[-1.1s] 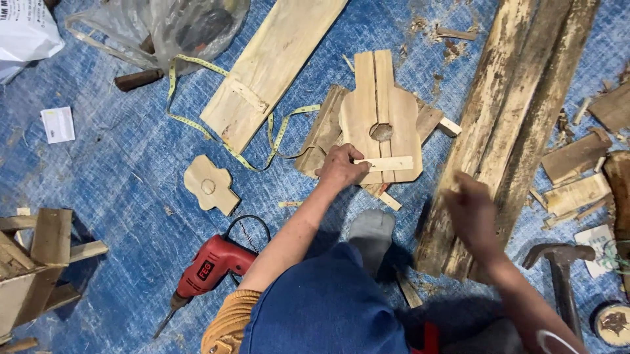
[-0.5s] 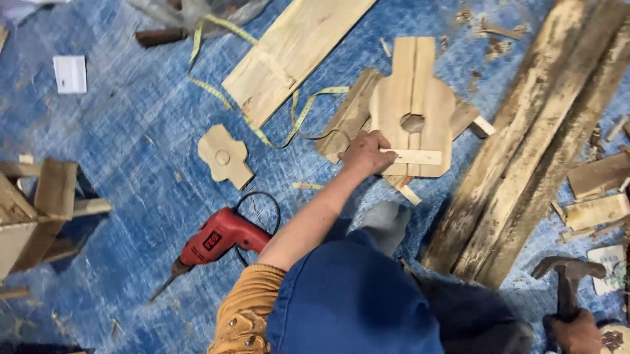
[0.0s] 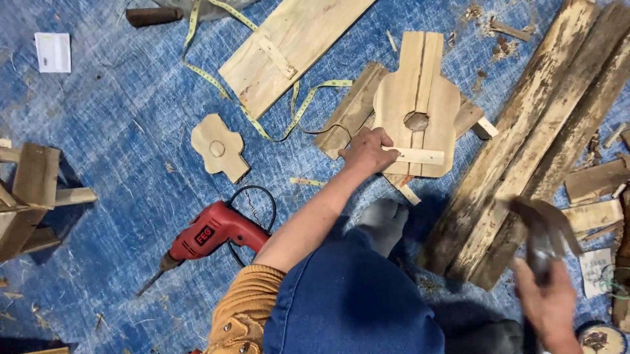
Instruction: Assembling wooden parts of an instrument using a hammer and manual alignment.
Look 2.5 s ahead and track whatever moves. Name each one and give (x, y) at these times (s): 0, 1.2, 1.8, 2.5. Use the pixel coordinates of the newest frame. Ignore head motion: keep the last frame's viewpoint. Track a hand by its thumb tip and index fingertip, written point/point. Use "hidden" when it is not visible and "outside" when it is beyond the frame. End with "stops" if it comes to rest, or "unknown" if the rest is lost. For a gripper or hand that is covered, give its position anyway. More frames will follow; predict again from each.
claw hammer: (541, 242) (425, 171) (428, 167) (427, 181)
right hand: (519, 268)/(534, 274) (421, 199)/(436, 196) (425, 198)/(437, 188) (434, 211)/(438, 197)

